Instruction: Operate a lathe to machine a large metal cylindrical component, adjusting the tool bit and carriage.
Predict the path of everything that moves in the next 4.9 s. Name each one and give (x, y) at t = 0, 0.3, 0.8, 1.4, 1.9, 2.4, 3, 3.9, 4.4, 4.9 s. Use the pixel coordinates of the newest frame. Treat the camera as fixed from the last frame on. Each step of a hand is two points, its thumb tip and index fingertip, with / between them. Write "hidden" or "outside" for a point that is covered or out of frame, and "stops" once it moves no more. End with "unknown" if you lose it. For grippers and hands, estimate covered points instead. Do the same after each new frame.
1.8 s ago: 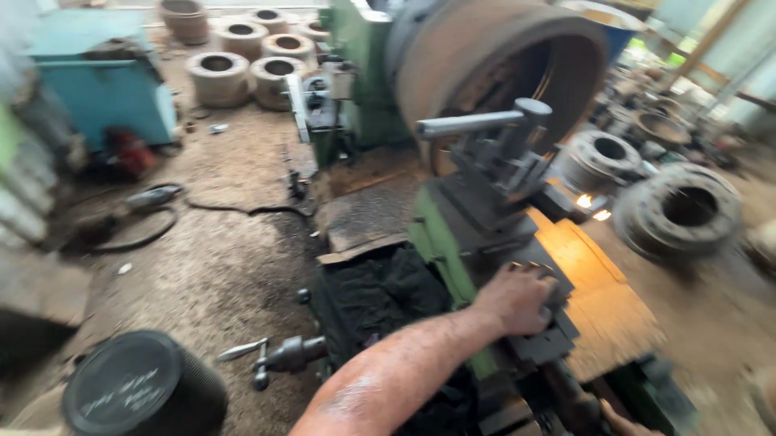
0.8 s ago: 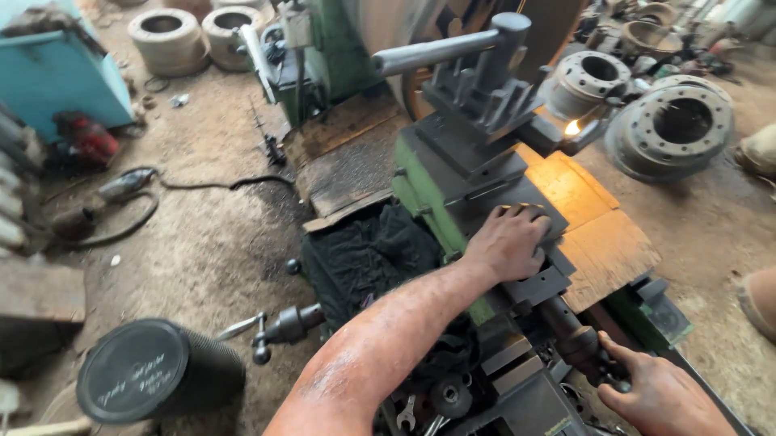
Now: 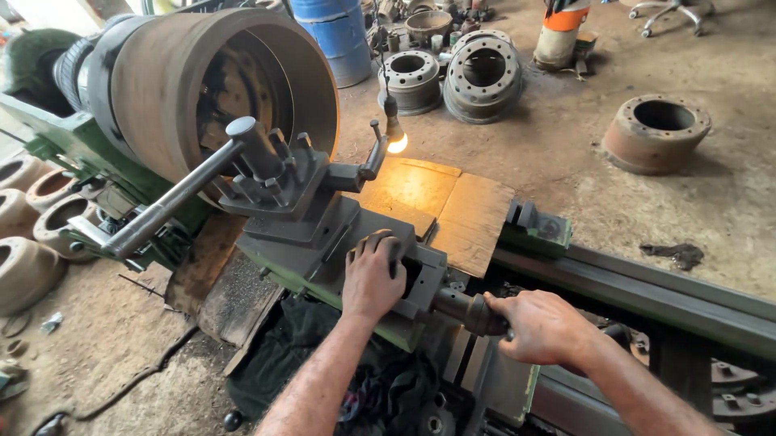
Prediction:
metal lathe slide feed handle: (490, 317) (486, 316) (487, 317) (486, 316) (486, 315) (488, 315) (489, 313) (513, 301) (508, 288) (504, 276)
right hand: (513, 342)/(488, 292) (513, 341)/(488, 293) (510, 340)/(487, 294) (509, 341)/(488, 292) (510, 341)/(486, 290) (510, 340)/(486, 288) (511, 340)/(490, 291) (528, 316)/(509, 279) unknown

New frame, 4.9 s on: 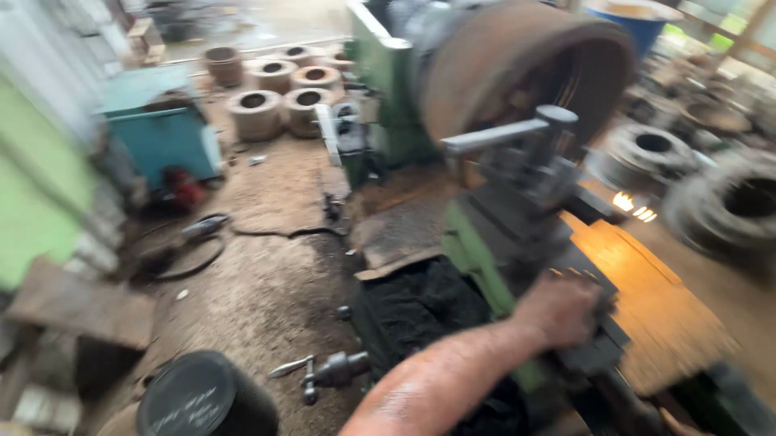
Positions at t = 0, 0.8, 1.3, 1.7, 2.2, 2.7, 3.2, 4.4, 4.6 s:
metal lathe slide feed handle: (651, 421) outside outside outside outside outside outside outside outside
left hand: (583, 322)/(590, 301) (572, 319)/(578, 293) (593, 325)/(596, 311) (600, 324)/(601, 310) (585, 320)/(593, 311) (592, 321)/(598, 309) stops
right hand: outside/(664, 385) outside/(649, 417) outside/(650, 421) (689, 382)/(663, 342) outside/(665, 429) outside/(676, 435) outside/(676, 429) outside/(686, 432) outside

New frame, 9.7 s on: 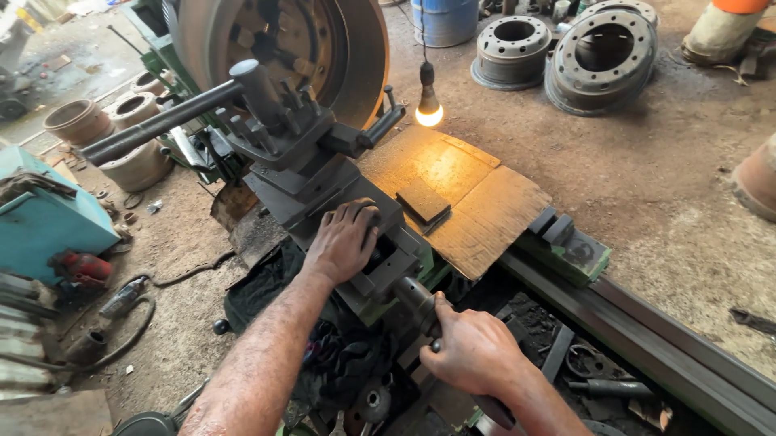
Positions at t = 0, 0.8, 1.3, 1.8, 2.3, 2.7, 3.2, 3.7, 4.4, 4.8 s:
metal lathe slide feed handle: (433, 317) (411, 313) (397, 307) (415, 318) (421, 330) (419, 328) (420, 330) (435, 326) (420, 339) (428, 342)
left hand: (374, 231)/(372, 211) (346, 237)/(344, 218) (343, 228)/(339, 218) (376, 237)/(367, 216) (363, 238)/(361, 216) (362, 238)/(360, 218) (365, 237)/(360, 212) (372, 239)/(370, 213) stops
right hand: (432, 354)/(445, 292) (417, 324)/(415, 301) (400, 306)/(399, 316) (408, 352)/(429, 316) (414, 365)/(434, 301) (412, 363)/(431, 299) (415, 365)/(430, 300) (430, 357)/(448, 301) (416, 375)/(433, 308) (420, 374)/(435, 306)

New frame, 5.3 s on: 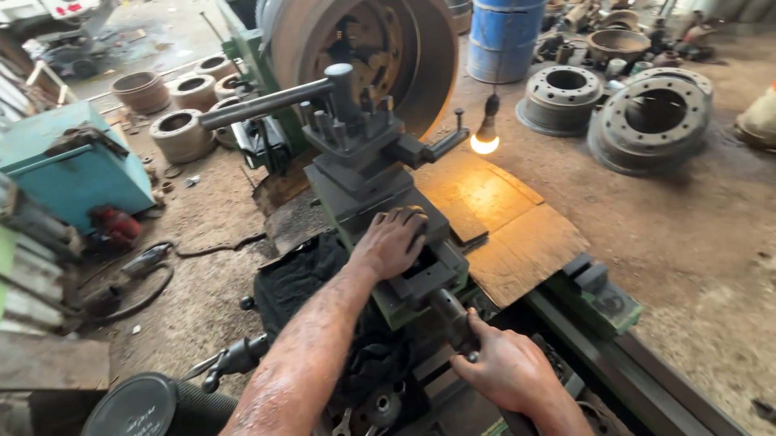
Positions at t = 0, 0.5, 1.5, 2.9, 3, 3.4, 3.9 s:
metal lathe slide feed handle: (464, 335) (460, 332) (452, 331) (452, 340) (448, 336) (457, 342) (458, 338)
right hand: (461, 363)/(479, 309) (457, 363)/(475, 308) (454, 363)/(470, 310) (447, 370)/(467, 316) (448, 369)/(468, 316) stops

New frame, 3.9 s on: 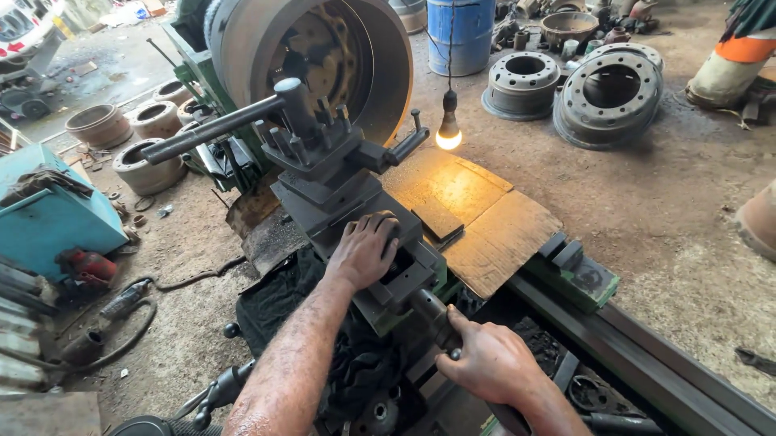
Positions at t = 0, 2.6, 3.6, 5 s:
metal lathe slide feed handle: (446, 331) (532, 311) (460, 349) (457, 351)
left hand: (395, 241)/(392, 221) (415, 251)/(416, 228) (407, 255)/(406, 231) (405, 268)/(405, 254)
right hand: (444, 360)/(457, 304) (533, 297)/(550, 303) (472, 390)/(465, 316) (461, 393)/(460, 320)

